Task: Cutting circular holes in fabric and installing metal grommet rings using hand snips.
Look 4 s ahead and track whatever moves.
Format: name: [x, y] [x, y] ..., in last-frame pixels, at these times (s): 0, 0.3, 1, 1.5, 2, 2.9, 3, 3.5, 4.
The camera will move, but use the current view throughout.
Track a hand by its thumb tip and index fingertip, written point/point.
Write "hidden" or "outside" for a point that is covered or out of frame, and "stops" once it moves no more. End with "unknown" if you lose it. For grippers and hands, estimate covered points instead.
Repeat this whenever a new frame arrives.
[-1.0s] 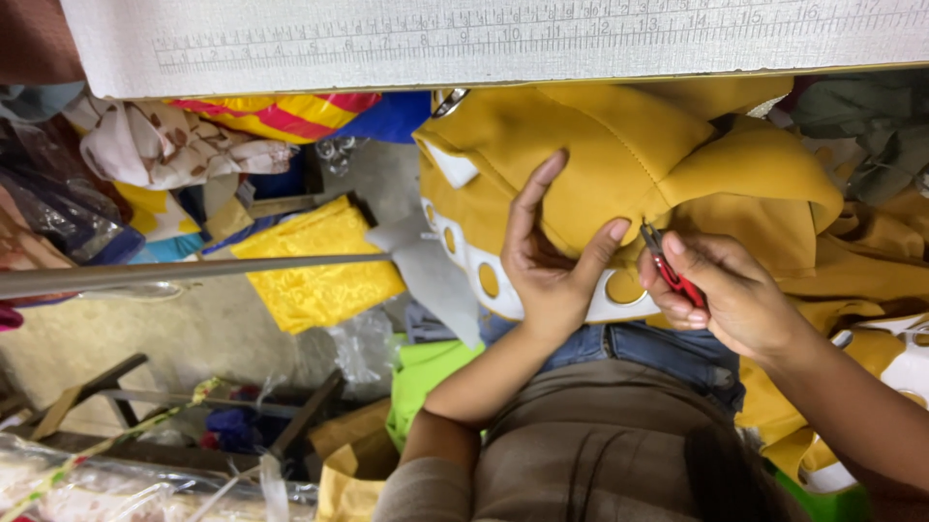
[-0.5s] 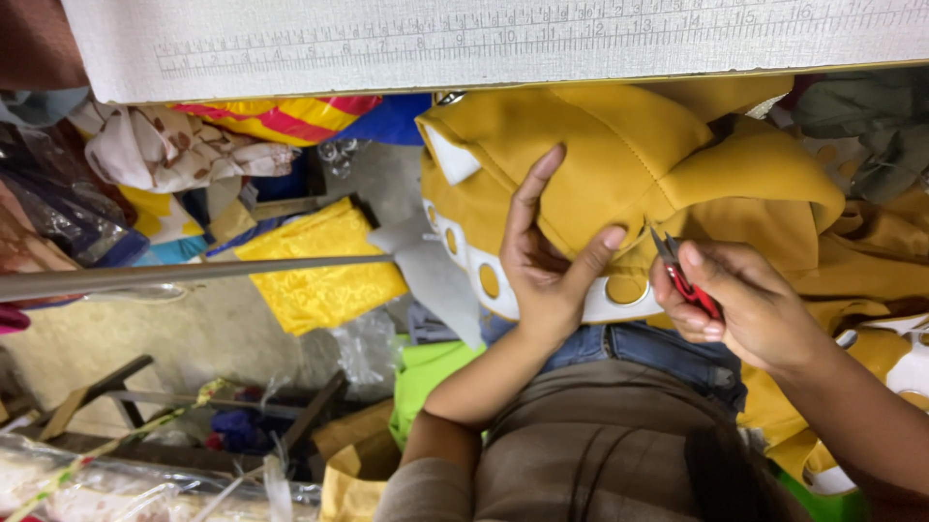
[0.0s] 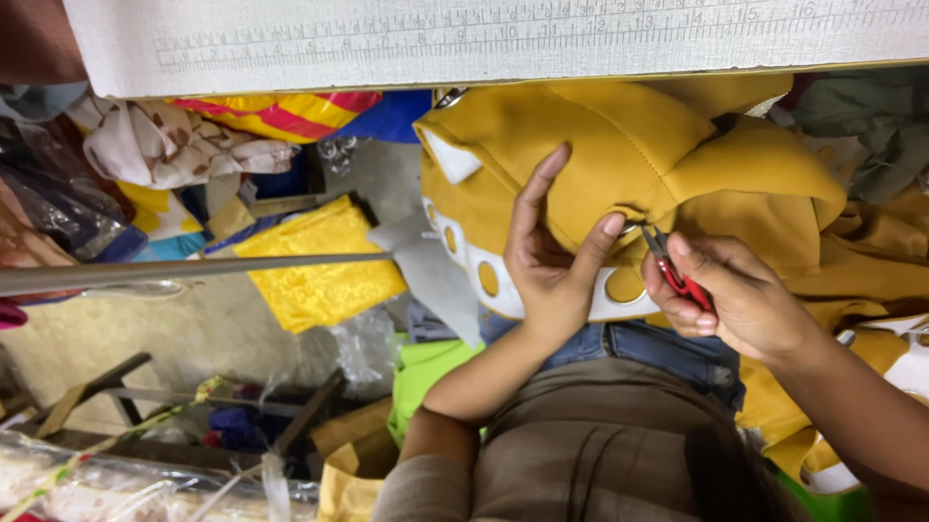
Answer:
mustard yellow curtain with grommets: [617, 181] [620, 182] [632, 188] [632, 189] [630, 190] [637, 191] [633, 188] stops
red-handled thread snips: [675, 271] [672, 266] [706, 260] hidden hidden hidden [731, 270] hidden hidden
left hand: [614, 217]/[554, 160] [625, 223]/[560, 168] [672, 250]/[619, 201] [678, 261]/[636, 217] [682, 267]/[678, 245] [700, 275]/[678, 242] [696, 275]/[683, 245] [704, 291]/[692, 243] [690, 284]/[677, 241]
right hand: [674, 240]/[659, 298] [674, 232]/[639, 277] [712, 237]/[698, 289] [707, 260]/[712, 299] [723, 278]/[722, 285] [727, 275]/[746, 313] [735, 273]/[725, 297] [729, 285]/[765, 326] [708, 287]/[725, 323]

